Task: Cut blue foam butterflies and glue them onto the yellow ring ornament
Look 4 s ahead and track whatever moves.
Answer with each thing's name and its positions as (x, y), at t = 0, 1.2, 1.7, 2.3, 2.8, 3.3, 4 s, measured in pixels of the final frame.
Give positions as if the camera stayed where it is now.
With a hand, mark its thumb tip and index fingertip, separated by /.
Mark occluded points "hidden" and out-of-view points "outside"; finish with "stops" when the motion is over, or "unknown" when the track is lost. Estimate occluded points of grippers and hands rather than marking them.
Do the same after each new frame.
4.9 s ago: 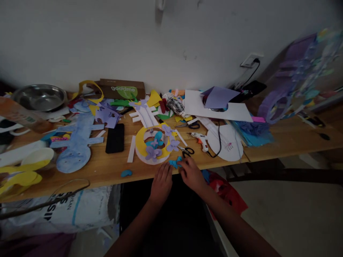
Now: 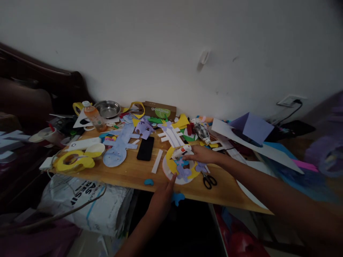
blue foam butterfly: (178, 198) (178, 197) (177, 196) (169, 184) (176, 183) (171, 160) (170, 158)
white hot glue gun: (183, 151) (188, 154) (208, 160) (230, 165) (231, 170) stops
left hand: (170, 194)/(174, 174) (170, 194)/(176, 174) (168, 194)/(175, 174) (167, 178)/(163, 168) (172, 178)/(171, 167) (170, 157)/(166, 157) (168, 154)/(166, 153)
right hand: (183, 158)/(184, 154) (188, 161)/(191, 164) unknown

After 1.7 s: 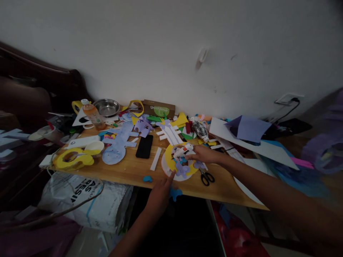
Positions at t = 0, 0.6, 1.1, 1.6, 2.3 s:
blue foam butterfly: (175, 193) (167, 180) (174, 180) (169, 157) (168, 156)
white hot glue gun: (206, 157) (227, 162) (228, 167) stops
left hand: (166, 190)/(173, 171) (165, 174)/(161, 165) (170, 174)/(169, 164) (168, 154)/(164, 155) (167, 152)/(164, 151)

